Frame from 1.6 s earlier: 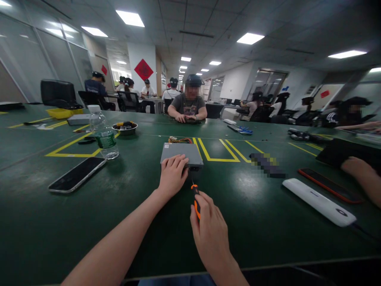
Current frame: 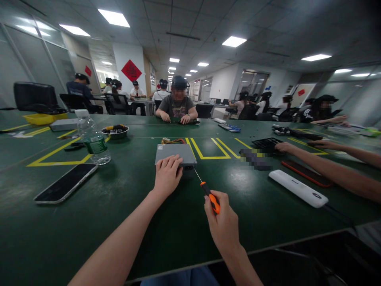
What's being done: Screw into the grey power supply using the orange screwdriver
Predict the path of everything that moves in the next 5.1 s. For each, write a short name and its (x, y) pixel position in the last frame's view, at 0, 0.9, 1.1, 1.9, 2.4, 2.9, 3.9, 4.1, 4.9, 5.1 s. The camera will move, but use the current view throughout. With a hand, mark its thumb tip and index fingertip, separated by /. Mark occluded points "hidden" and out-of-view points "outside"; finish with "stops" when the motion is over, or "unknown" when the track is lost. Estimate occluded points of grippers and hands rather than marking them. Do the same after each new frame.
right hand: (209, 199)/(209, 195) (204, 200)/(202, 198) (217, 194)/(216, 192) (209, 192)/(211, 185) (207, 196)/(208, 189) (208, 195)/(210, 187) (211, 194)/(212, 188) (209, 196)/(209, 188) (208, 197)/(210, 191) (209, 199)/(207, 191)

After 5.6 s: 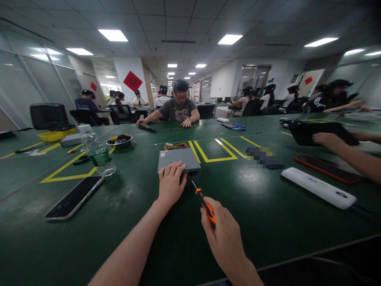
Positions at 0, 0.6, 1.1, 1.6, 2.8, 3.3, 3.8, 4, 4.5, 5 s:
orange and black screwdriver: (202, 198) (208, 194) (193, 200) (202, 196) (194, 198) (196, 198) (192, 202) stops
left hand: (184, 174)/(187, 166) (184, 174)/(187, 166) (184, 175)/(187, 166) (184, 176)/(187, 166) (181, 182)/(186, 165) (182, 181)/(187, 166) (184, 179)/(186, 167) stops
right hand: (206, 210)/(202, 200) (214, 205)/(213, 196) (197, 218)/(185, 205) (206, 210)/(207, 196) (195, 213)/(189, 199) (202, 226)/(192, 215) (195, 236)/(189, 221) (197, 232)/(190, 221) (199, 232)/(190, 217) (194, 237)/(188, 218)

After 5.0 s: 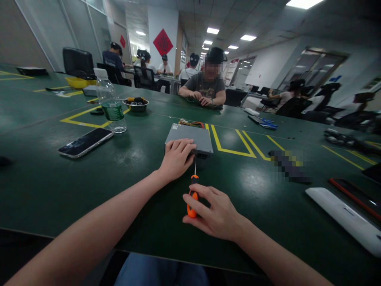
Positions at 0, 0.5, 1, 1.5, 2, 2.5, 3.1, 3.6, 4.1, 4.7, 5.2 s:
orange and black screwdriver: (195, 184) (202, 183) (220, 186) (216, 186) (216, 185) (213, 187) (217, 184) (212, 182) (209, 183) (214, 184) (215, 184)
right hand: (186, 218)/(186, 198) (194, 201)/(193, 194) (215, 194)/(214, 198) (209, 201)/(211, 197) (210, 199)/(207, 195) (208, 209)/(200, 199) (210, 205)/(205, 198) (207, 212)/(203, 199) (207, 211)/(197, 196) (211, 206)/(205, 200) (212, 197)/(210, 195)

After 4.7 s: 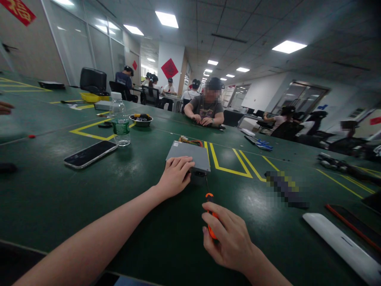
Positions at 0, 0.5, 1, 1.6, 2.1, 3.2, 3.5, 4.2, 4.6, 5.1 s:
orange and black screwdriver: (210, 203) (211, 203) (213, 204) (215, 203) (216, 202) (211, 205) (210, 207) (216, 209) (202, 205) (198, 202)
right hand: (206, 226)/(201, 219) (208, 216)/(206, 214) (212, 219)/(209, 213) (215, 220)/(213, 209) (217, 215)/(217, 206) (213, 217)/(213, 210) (209, 214)/(211, 210) (215, 214)/(217, 213) (202, 210)/(202, 208) (201, 213)/(197, 206)

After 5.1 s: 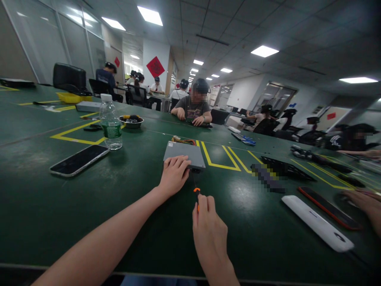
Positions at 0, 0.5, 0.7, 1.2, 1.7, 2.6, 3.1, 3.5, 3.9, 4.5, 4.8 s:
right hand: (201, 206)/(196, 201) (196, 205)/(191, 196) (192, 206)/(191, 198) (193, 207)/(195, 199) (199, 208)/(196, 198) (197, 209)/(196, 197) (196, 209)/(195, 198) (200, 207)/(198, 199) (197, 209)/(195, 198) (200, 207)/(200, 196) (198, 208)/(196, 197)

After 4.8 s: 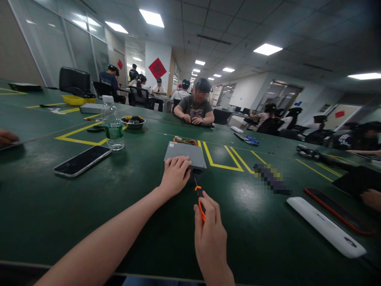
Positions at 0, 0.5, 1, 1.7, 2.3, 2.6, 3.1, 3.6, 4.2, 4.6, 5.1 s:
orange and black screwdriver: (199, 195) (199, 197) (200, 196) (211, 201) (213, 198) (213, 199) (208, 198) (209, 194) (213, 191) (213, 192) (206, 194)
left hand: (189, 170)/(192, 165) (189, 170)/(193, 165) (189, 170)/(193, 165) (190, 170)/(192, 164) (190, 170)/(192, 165) (189, 170)/(192, 165) (189, 170)/(192, 165) (188, 167)/(191, 162) (183, 164)/(187, 156) (188, 168)/(194, 159) (187, 165)/(192, 160)
right hand: (199, 208)/(197, 198) (195, 209)/(201, 200) (197, 209)/(200, 199) (212, 217)/(215, 206) (213, 213)/(215, 203) (213, 213)/(215, 203) (208, 213)/(211, 199) (202, 210)/(201, 207) (214, 216)/(211, 205) (216, 218)/(207, 203) (203, 222)/(200, 207)

